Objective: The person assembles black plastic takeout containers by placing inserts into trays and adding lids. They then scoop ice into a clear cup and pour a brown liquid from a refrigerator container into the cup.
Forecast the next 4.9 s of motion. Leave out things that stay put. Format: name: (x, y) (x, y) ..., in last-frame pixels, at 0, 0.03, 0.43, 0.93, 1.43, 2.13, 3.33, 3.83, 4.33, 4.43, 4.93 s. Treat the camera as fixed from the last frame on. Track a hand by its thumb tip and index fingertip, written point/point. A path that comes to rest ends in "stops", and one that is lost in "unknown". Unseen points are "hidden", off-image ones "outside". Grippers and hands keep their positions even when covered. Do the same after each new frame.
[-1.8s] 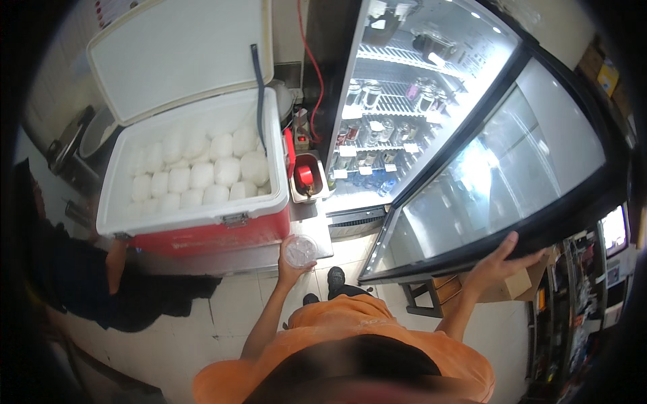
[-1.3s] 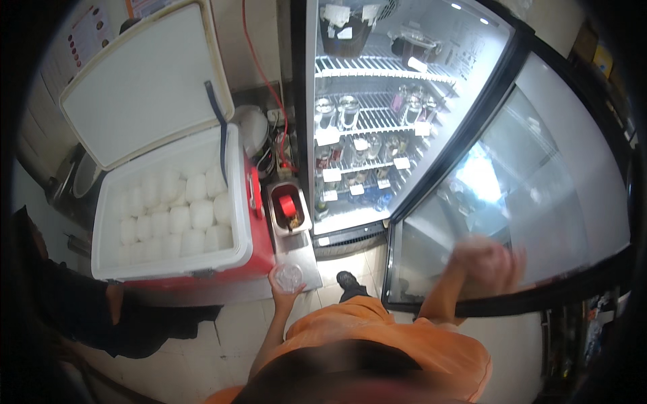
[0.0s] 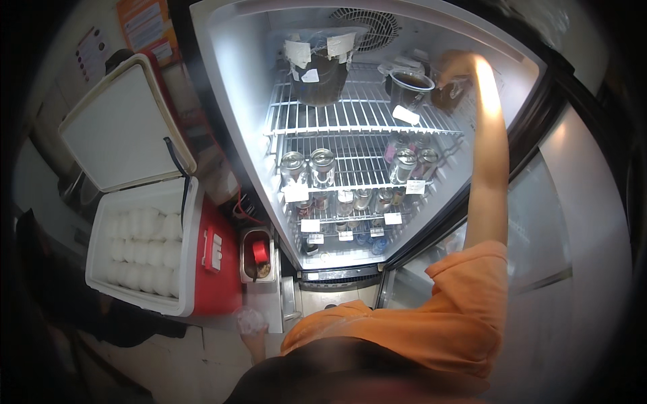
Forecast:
clear tub of amber tea: (450, 91) (451, 91) (465, 110) (318, 276) (290, 286) (269, 289) (257, 295) (256, 295) (257, 301) stops
dark drink cup with hanging label: (409, 93) (409, 93) (409, 93) (409, 93) (409, 93) (409, 93) (442, 91) (446, 95) stops
film-wrapped dark tub with printed label on top: (396, 77) (396, 77) (396, 77) (396, 77) (396, 77) (396, 77) (396, 77) (396, 77) (401, 77) (400, 77) (387, 87)
left hand: (265, 326)/(242, 315) (264, 327)/(242, 316) (266, 343)/(259, 338) (330, 298)/(291, 252) (312, 299)/(266, 263) (296, 301)/(249, 269) (284, 304)/(237, 278) (283, 303)/(236, 277) (286, 308)/(236, 284) stops
right hand: (442, 85)/(439, 65) (445, 86)/(441, 65) (460, 114)/(461, 76) (322, 297)/(284, 252) (378, 150)/(389, 128) (403, 133)/(411, 122) (424, 79)/(474, 73) (431, 81)/(481, 79) (382, 63)/(426, 52) (383, 62)/(428, 53) (372, 72)/(427, 54)

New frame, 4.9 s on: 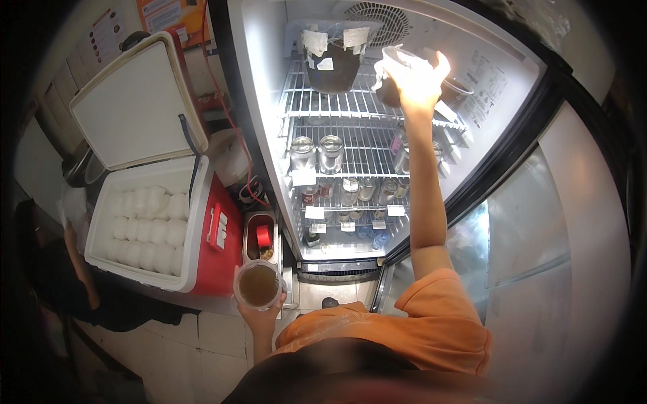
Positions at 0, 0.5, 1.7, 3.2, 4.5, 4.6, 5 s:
clear tub of amber tea: (259, 286) (260, 289) (261, 293) (259, 267) (240, 278) (241, 279) (248, 281)
film-wrapped dark tub with printed label on top: (397, 81) (370, 146) (365, 164) (373, 91) stops
left hand: (286, 294)/(238, 268) (287, 297)/(239, 272) (289, 299)/(240, 277) (285, 280)/(240, 255) (274, 284)/(219, 263) (275, 284)/(220, 263) (277, 285)/(229, 264)
right hand: (384, 67)/(435, 53) (339, 162)/(414, 124) (330, 184)/(409, 145) (278, 285)/(268, 239) (269, 281)/(264, 272) (270, 278)/(264, 271) (270, 258)/(268, 257)

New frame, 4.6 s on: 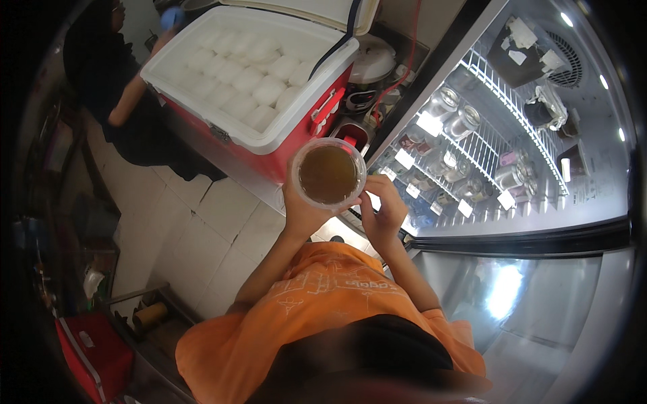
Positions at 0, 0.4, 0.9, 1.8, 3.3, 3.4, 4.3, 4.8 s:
clear tub of amber tea: (328, 175) (331, 182) (334, 186) (334, 196) (326, 181) (330, 183) (347, 210) (335, 211)
left hand: (358, 201)/(317, 145) (357, 203)/(324, 153) (359, 207)/(327, 155) (360, 220)/(331, 163) (357, 206)/(329, 152) (359, 208)/(333, 153) (365, 227)/(345, 165) (357, 236)/(310, 163)
right hand: (356, 192)/(361, 182) (379, 174)/(387, 172) (392, 172)/(383, 158) (336, 178)/(337, 173) (356, 205)/(331, 201) (355, 206)/(330, 207) (330, 199)/(324, 191) (334, 157)/(331, 155)

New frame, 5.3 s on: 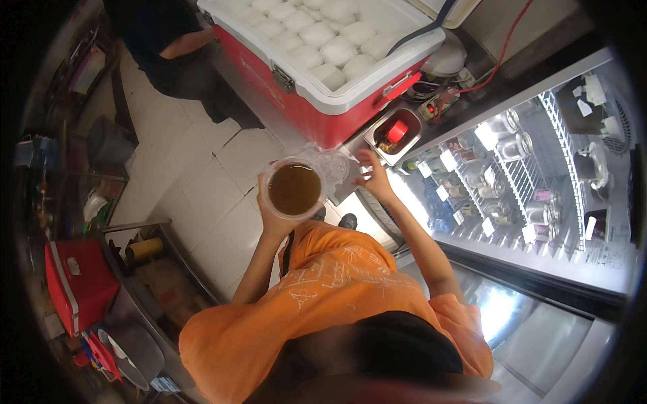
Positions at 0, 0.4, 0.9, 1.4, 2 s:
clear plastic cup of ice: (337, 170) (328, 168) (328, 177) (343, 176) (358, 171)
clear tub of amber tea: (294, 189) (267, 183) (279, 176) (297, 175) (304, 170)
left hand: (322, 205)/(282, 161) (297, 186)/(249, 166) (308, 178)/(255, 158) (309, 178)/(272, 154) (310, 172)/(284, 143)
right hand: (352, 183)/(357, 153) (320, 188)/(337, 152) (322, 211)/(350, 156) (319, 207)/(348, 157) (318, 204)/(351, 154)

